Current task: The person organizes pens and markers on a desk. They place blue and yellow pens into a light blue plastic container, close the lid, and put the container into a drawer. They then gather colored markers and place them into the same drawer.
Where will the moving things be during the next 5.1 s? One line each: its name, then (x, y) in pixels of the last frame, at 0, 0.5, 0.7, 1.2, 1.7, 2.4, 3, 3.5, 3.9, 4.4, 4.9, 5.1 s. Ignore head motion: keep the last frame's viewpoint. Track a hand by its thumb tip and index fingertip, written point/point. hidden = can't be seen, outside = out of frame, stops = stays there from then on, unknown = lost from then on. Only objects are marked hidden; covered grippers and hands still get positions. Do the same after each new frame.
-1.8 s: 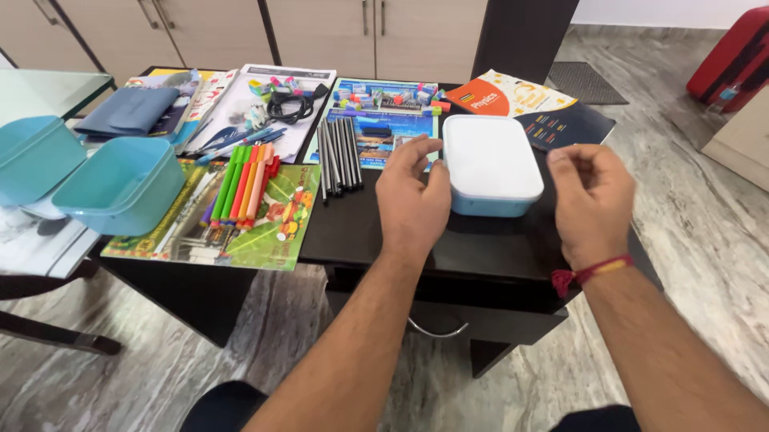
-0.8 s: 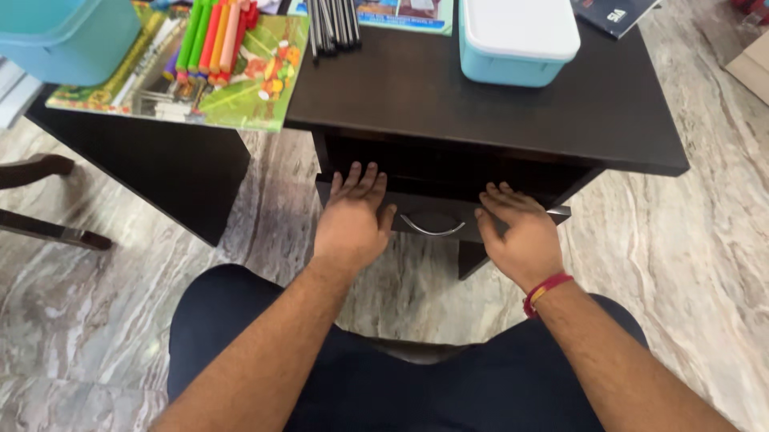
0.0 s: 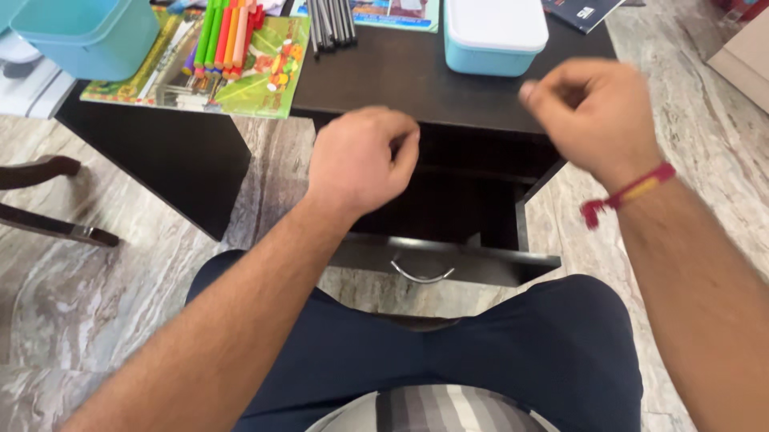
light blue container with white lid: (494, 29) (494, 29) (502, 3) (525, 42) (493, 141) (428, 207) (417, 204) (405, 185) (401, 183) (396, 179) (390, 175) (401, 171)
left hand: (411, 138)/(410, 137) (439, 69)/(444, 39) (443, 65)/(456, 14) (430, 150)/(453, 122) (377, 203)/(382, 200) (388, 212)/(377, 203) (384, 241)/(393, 235) (381, 240)/(385, 221) (397, 237)/(387, 201) (385, 234)/(380, 187) (395, 209)/(395, 190) (377, 223)/(384, 217)
right hand: (530, 96)/(536, 104) (505, 47)/(560, 10) (510, 36)/(542, 3) (514, 85)/(587, 36) (504, 213)/(546, 136) (454, 241)/(454, 200) (439, 242)/(459, 213) (435, 221)/(447, 203) (415, 237)/(430, 197) (418, 215)/(430, 190) (424, 213)/(435, 181) (460, 241)/(454, 212)

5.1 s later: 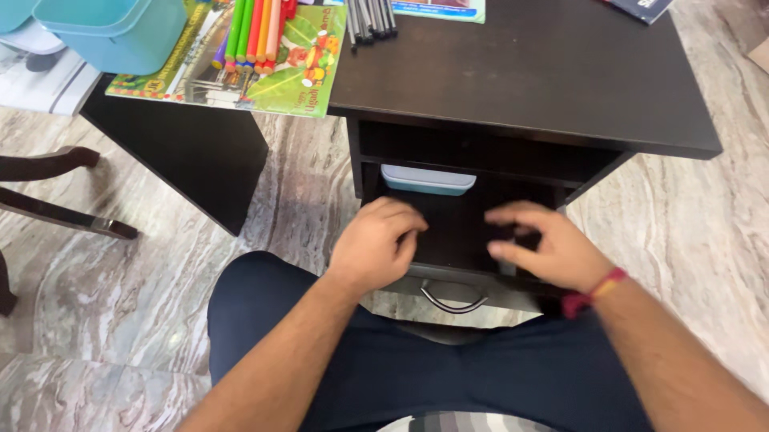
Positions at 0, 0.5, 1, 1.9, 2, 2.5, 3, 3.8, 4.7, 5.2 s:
dark drawer with metal handle: (454, 266) (456, 260) (463, 249) (461, 210) (459, 204) (464, 196) stops
bunch of black and silver pencils: (370, 19) (370, 19) (370, 19) (370, 19) (370, 19) (370, 19) (370, 19) (373, 0) (386, 16) (535, 32)
left hand: (411, 232)/(419, 226) (428, 251)/(416, 225) (446, 259)/(430, 161) (441, 194)/(432, 145) (441, 188)/(434, 148) (443, 183)/(438, 159) (455, 48)/(447, 54) outside outside outside
right hand: (497, 253)/(490, 222) (503, 282)/(517, 256) (504, 266)/(534, 190) (497, 200)/(527, 166) (496, 194)/(525, 169) (500, 193)/(521, 187) (494, 70)/(491, 75) outside (402, 26)/outside (569, 39)/outside

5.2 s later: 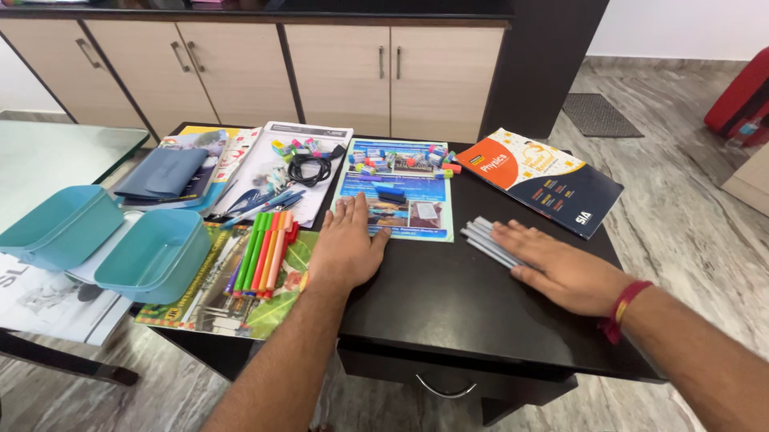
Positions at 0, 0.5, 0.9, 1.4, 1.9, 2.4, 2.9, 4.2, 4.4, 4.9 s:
bunch of black and silver pencils: (493, 244) (484, 214) (481, 210) (487, 215) (494, 216) stops
small blue and black stationery pieces: (390, 194) (390, 194) (390, 194) (390, 194) (390, 194) hidden hidden (395, 201) (391, 203) (378, 203)
bunch of green and orange markers: (263, 253) (263, 253) (263, 253) (263, 253) (263, 253) (263, 253) (263, 253) (263, 253) (263, 253) (269, 225)
left hand: (386, 226)/(354, 192) (385, 229)/(362, 202) (383, 229)/(361, 202) (383, 228)/(362, 201) (393, 217)/(372, 192) (412, 211)/(408, 186) (411, 211)/(404, 190) (349, 224)/(350, 209) (345, 220)/(348, 204) (270, 227)/(252, 202)
right hand: (515, 269)/(492, 230) (493, 234)/(489, 204) (490, 235)/(480, 209) (486, 244)/(486, 210) (531, 203)/(527, 187) (537, 205)/(536, 194) (523, 202)/(532, 212) (384, 207)/(388, 196) (380, 209)/(385, 199) (376, 208)/(379, 198)

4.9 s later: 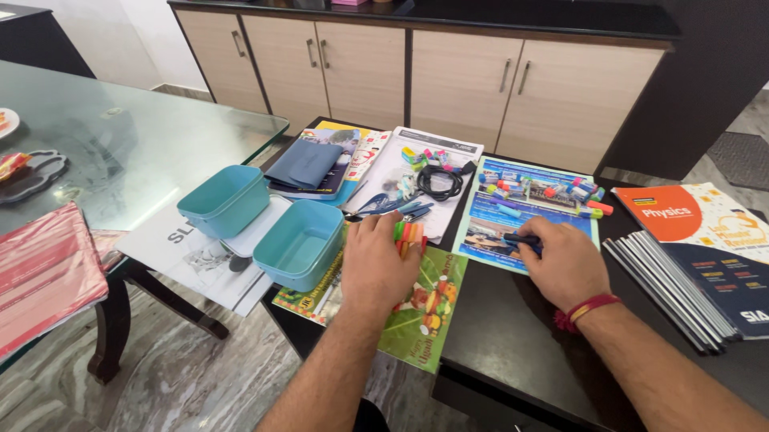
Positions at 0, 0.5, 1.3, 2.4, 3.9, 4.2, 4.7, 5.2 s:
small blue and black stationery pieces: (519, 240) (427, 184) (405, 200) stops
bunch of green and orange markers: (402, 240) (401, 259) (402, 250) (526, 270) (621, 319) (643, 342) (619, 331) (659, 351)
bunch of red, blue and purple markers: (399, 272) (405, 272) (405, 262) (533, 297) (604, 322) (622, 342) (598, 330) (629, 353)
left hand: (413, 247)/(398, 218) (400, 249)/(385, 223) (413, 264)/(391, 237) (559, 274)/(526, 255) (503, 290)/(509, 256) (509, 298)/(519, 264) (511, 291)/(514, 256) (411, 253)/(410, 234)
right hand: (520, 247)/(524, 236) (424, 188)/(432, 180) (523, 272)/(521, 264) (570, 272)/(541, 281) (651, 370)/(630, 295) (673, 395)/(650, 320) (615, 358)/(618, 289) (459, 280)/(465, 236)

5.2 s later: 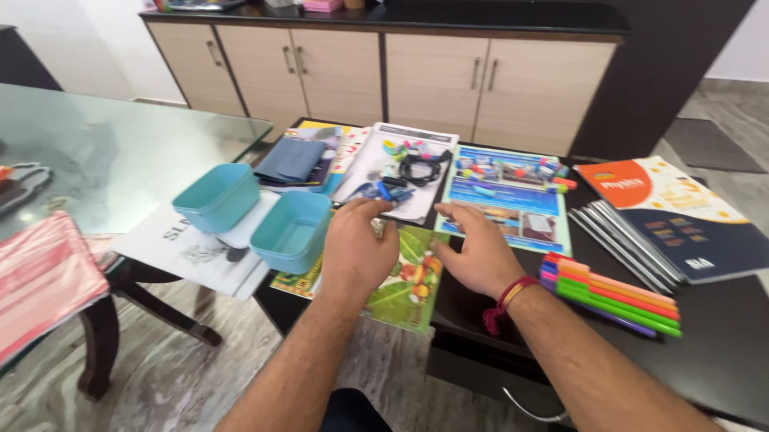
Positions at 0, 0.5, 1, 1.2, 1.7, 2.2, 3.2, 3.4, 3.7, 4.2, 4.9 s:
bunch of green and orange markers: (615, 298) (615, 298) (593, 291) (587, 280) (547, 341) (502, 385) (480, 344) (479, 343) (464, 334) (465, 354) (465, 354)
bunch of red, blue and purple markers: (598, 300) (598, 300) (598, 300) (598, 300) (598, 300) (598, 300) (598, 300) (598, 300) (598, 300) (598, 300) (576, 286)
left hand: (390, 223)/(388, 206) (402, 246)/(401, 224) (409, 235)/(411, 224) (453, 265)/(458, 253) (485, 382)/(510, 379) (474, 372)/(470, 355) (477, 363)/(477, 339) (465, 353)/(466, 340) (458, 352)/(461, 344) (522, 374)/(519, 361) (532, 308)/(534, 292)
right hand: (436, 247)/(438, 208) (426, 234)/(428, 211) (594, 308)/(595, 246) (606, 311)/(606, 258) (566, 390)/(553, 332) (512, 421)/(508, 380) (492, 375)/(491, 348) (477, 364)/(476, 339) (482, 375)/(477, 342) (535, 378)/(525, 363) (578, 310)/(594, 283)

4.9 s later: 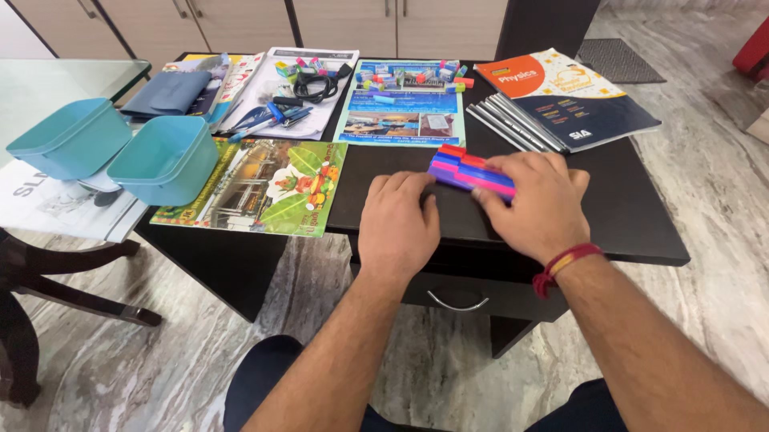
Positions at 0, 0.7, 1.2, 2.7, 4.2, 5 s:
bunch of red, blue and purple markers: (473, 173) (432, 248) (408, 287) (384, 246) hidden hidden
left hand: (430, 198)/(430, 181) (420, 257)/(430, 258) (400, 288)/(389, 273) (368, 259)/(359, 256) (358, 122)/(355, 115) (347, 118)/(353, 102)
right hand: (478, 196)/(491, 168) (436, 278)/(435, 238) (424, 304)/(420, 290) (393, 263)/(409, 240) (414, 166)/(435, 144) (375, 108)/(378, 98)

